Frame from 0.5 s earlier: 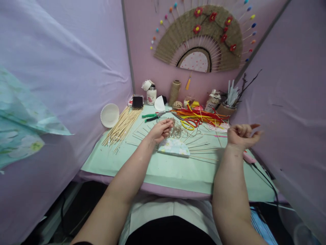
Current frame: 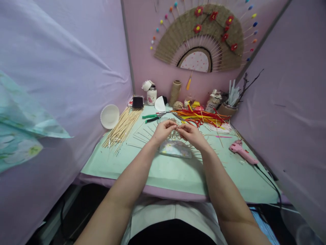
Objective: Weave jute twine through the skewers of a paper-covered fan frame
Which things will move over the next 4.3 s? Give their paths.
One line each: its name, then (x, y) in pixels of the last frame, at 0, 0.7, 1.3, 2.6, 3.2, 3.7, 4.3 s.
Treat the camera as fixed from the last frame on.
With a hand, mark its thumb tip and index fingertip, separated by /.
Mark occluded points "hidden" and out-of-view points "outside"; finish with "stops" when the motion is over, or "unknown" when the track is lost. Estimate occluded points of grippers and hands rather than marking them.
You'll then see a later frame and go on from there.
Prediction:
left hand: (178, 126)/(177, 126) (177, 126)/(177, 123) (171, 125)/(173, 120) (180, 130)/(177, 131) (166, 117)/(165, 119) (170, 118)/(168, 119) (177, 126)/(177, 124)
right hand: (176, 128)/(177, 130) (181, 127)/(181, 126) (176, 132)/(176, 132) (180, 130)/(181, 131) (226, 142)/(216, 138) (273, 124)/(231, 120) (176, 125)/(179, 129)

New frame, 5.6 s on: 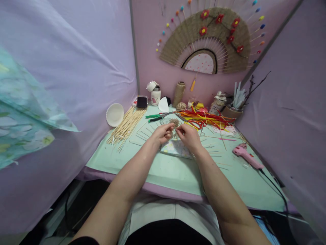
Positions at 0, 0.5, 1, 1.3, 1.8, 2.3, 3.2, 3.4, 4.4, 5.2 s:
loose jute twine: (175, 130) (179, 131) (179, 130) (181, 131) (182, 132) (184, 132) (185, 133) (185, 132) (181, 131) (185, 132)
left hand: (176, 123)/(173, 125) (179, 124)/(179, 128) (178, 126)/(178, 130) (178, 126)/(178, 130) (182, 126)/(180, 129) (183, 135)/(180, 137) (181, 126)/(178, 131) (179, 124)/(173, 129) (177, 120)/(171, 126) (185, 126)/(179, 130)
right hand: (177, 130)/(177, 133) (179, 125)/(179, 127) (185, 127)/(185, 129) (192, 127)/(192, 128) (184, 127)/(185, 130) (186, 127)/(187, 130) (193, 125)/(194, 130) (208, 119)/(199, 124) (211, 138)/(218, 141) (218, 150)/(220, 152)

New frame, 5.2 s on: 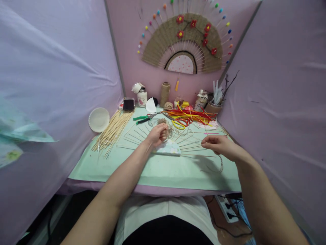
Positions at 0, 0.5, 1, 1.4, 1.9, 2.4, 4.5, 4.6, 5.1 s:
loose jute twine: (171, 131) (170, 131) (169, 130) (165, 130) (165, 130) (167, 131) (165, 130) (166, 130) (163, 130)
left hand: (170, 125)/(164, 130) (166, 125)/(161, 130) (166, 125)/(160, 129) (162, 122)/(156, 126) (161, 121)/(155, 124) (164, 122)/(159, 126) (155, 116)/(154, 121) (157, 117)/(156, 122) (158, 119)/(158, 122)
right hand: (201, 145)/(203, 146) (211, 141)/(208, 140) (210, 139)/(208, 137) (241, 158)/(238, 151) unknown

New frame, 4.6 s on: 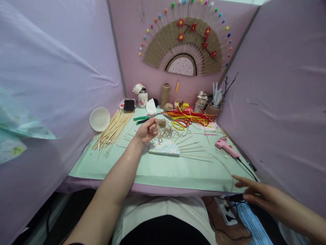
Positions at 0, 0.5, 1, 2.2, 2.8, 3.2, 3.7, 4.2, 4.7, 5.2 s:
left hand: (156, 117)/(156, 122) (158, 119)/(158, 122) (156, 120)/(156, 122) (159, 120)/(159, 122) (168, 126)/(170, 126) (169, 129)/(161, 121) (170, 131)/(166, 124) (168, 127)/(167, 129) (165, 124)/(165, 126) (171, 130)/(171, 131)
right hand: (242, 189)/(233, 179) (163, 127)/(164, 129) (192, 128)/(192, 132) (201, 109)/(203, 109) (169, 123)/(169, 125) (171, 126)/(172, 125) (172, 125)/(172, 126) (172, 126)/(173, 125) (167, 131)/(166, 131) (170, 128)/(169, 128)

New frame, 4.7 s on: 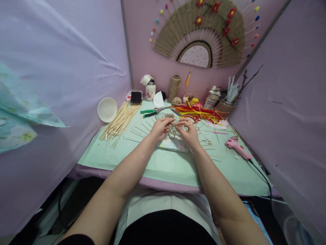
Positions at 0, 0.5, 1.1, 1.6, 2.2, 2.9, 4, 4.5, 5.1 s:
left hand: (174, 118)/(174, 120) (182, 125)/(181, 126) (179, 123)/(180, 121) (178, 123)/(174, 123) (183, 126)/(182, 130) (180, 125)/(182, 119) (178, 122)/(177, 123) (181, 129)/(182, 130) (172, 120)/(173, 117)
right hand: (176, 126)/(176, 125) (180, 123)/(178, 123) (186, 121)/(186, 118) (182, 123)/(180, 125) (179, 124)/(177, 126) (183, 122)/(182, 125) (180, 125)/(180, 121) (185, 121)/(186, 124) (187, 122)/(186, 120)

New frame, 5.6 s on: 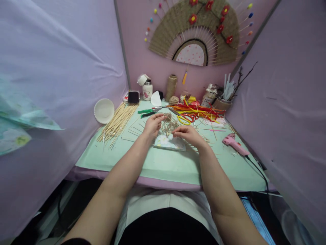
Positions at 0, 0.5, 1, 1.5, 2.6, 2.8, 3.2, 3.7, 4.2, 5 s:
loose jute twine: (169, 127) (173, 127) (174, 127) (172, 128) (170, 127) (172, 127) stops
left hand: (166, 116)/(164, 115) (173, 119)/(170, 116) (173, 122)/(173, 125) (173, 118)/(172, 120) (168, 116)/(168, 116) (172, 118)/(171, 119) (176, 125)/(177, 125) (173, 122)/(174, 120) (177, 123)/(174, 121) (176, 125)/(175, 125)
right hand: (174, 134)/(172, 134) (191, 118)/(191, 115) (180, 122)/(177, 123) (174, 128)/(173, 131) (173, 128)/(175, 135) (187, 119)/(188, 127) (180, 122)/(181, 125) (176, 127)/(177, 130) (179, 124)/(180, 123) (178, 124)/(178, 127)

